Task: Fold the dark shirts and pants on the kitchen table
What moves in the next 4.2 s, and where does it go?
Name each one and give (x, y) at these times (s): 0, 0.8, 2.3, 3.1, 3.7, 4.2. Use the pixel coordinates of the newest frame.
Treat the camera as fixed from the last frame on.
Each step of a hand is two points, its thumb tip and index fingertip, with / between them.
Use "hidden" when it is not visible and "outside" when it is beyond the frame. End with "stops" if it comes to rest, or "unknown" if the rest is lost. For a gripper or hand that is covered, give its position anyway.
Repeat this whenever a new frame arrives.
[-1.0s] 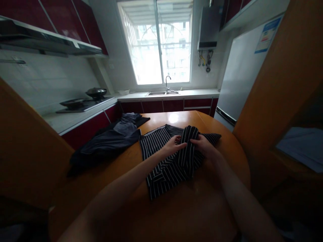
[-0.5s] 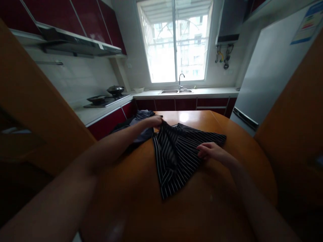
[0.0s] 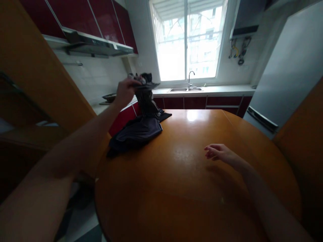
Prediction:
black shirt with white stripes: hidden (145, 119) (145, 119) (144, 121) (154, 128) (161, 131)
right hand: (206, 149)/(205, 151) (195, 158)/(196, 162) (193, 151)/(195, 143) (197, 152)/(196, 146) (198, 149)/(196, 144) (184, 154)/(179, 147)

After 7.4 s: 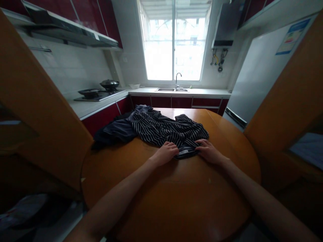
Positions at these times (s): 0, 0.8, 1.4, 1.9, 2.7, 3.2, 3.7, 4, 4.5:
black shirt with white stripes: (171, 130) (174, 145) (171, 144) (175, 150) (169, 166) (174, 164) (181, 160) (180, 156) (184, 153)
left hand: (179, 156)/(178, 155) (174, 148)/(177, 148) (186, 187)/(190, 168) (161, 149)/(160, 143) (151, 122)/(149, 120) (152, 119)/(151, 116) (158, 112)/(158, 109) (173, 121)/(173, 118) (173, 125)/(174, 122)
right hand: (200, 152)/(195, 151) (199, 147)/(197, 149) (188, 156)/(182, 146) (203, 163)/(199, 162) (168, 130)/(169, 125) (193, 118)/(192, 119) unknown

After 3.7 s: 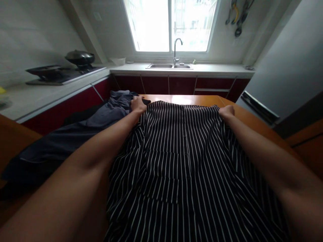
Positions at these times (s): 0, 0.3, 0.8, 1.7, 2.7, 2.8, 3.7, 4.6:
black shirt with white stripes: (183, 175) (182, 174) (187, 170) (187, 180) (181, 186) (181, 187) (185, 194) outside
left hand: (147, 104)/(146, 97) (170, 119)/(171, 112) (170, 128)/(172, 121) (133, 147)/(131, 142) (9, 217)/outside (22, 214)/(5, 191) outside outside

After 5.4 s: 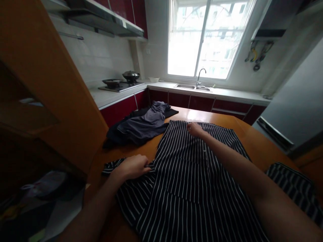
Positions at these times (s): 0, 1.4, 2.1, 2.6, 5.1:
black shirt with white stripes: (201, 182) (197, 175) (195, 174) (194, 173) (198, 171)
left hand: (151, 167)/(145, 169) (156, 120)/(159, 116) (163, 139)/(163, 132) (177, 146)/(172, 137) (186, 125)/(186, 127)
right hand: (188, 129)/(186, 129) (178, 120)/(176, 120) (168, 126)/(169, 121) (171, 123)/(172, 118) (213, 121)/(213, 121)

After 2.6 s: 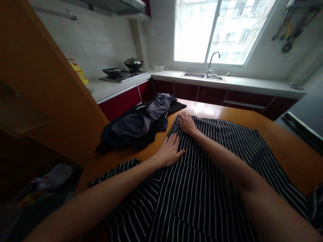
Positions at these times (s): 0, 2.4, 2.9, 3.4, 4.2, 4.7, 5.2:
black shirt with white stripes: (207, 185) (209, 179) (207, 181) (209, 180) (210, 179) (209, 180) (208, 174)
left hand: (185, 150)/(180, 138) (196, 123)/(196, 124) (185, 114)/(183, 113) (185, 114)/(183, 114) (194, 117)/(194, 112) (180, 116)/(174, 114) (180, 109)/(176, 107)
right hand: (178, 119)/(179, 113) (230, 118)/(229, 117) (215, 116)/(214, 116) (221, 111)/(220, 111) (214, 127)/(213, 120) (248, 129)/(252, 128) (247, 121)/(252, 121)

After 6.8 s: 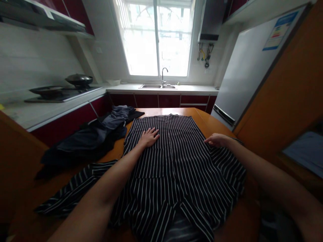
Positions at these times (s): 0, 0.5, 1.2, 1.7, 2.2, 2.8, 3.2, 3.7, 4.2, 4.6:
black shirt with white stripes: (173, 169) (176, 169) (172, 169) (171, 173) (173, 170) (174, 171) (175, 178) (175, 171) stops
right hand: (204, 142)/(210, 142) (203, 139)/(207, 138) (187, 144)/(189, 137) (172, 159)/(173, 150) (169, 167)/(170, 156) (169, 166)/(170, 156) (163, 163)/(158, 158) (169, 163)/(168, 153) (167, 155)/(165, 150) (169, 151)/(166, 147)

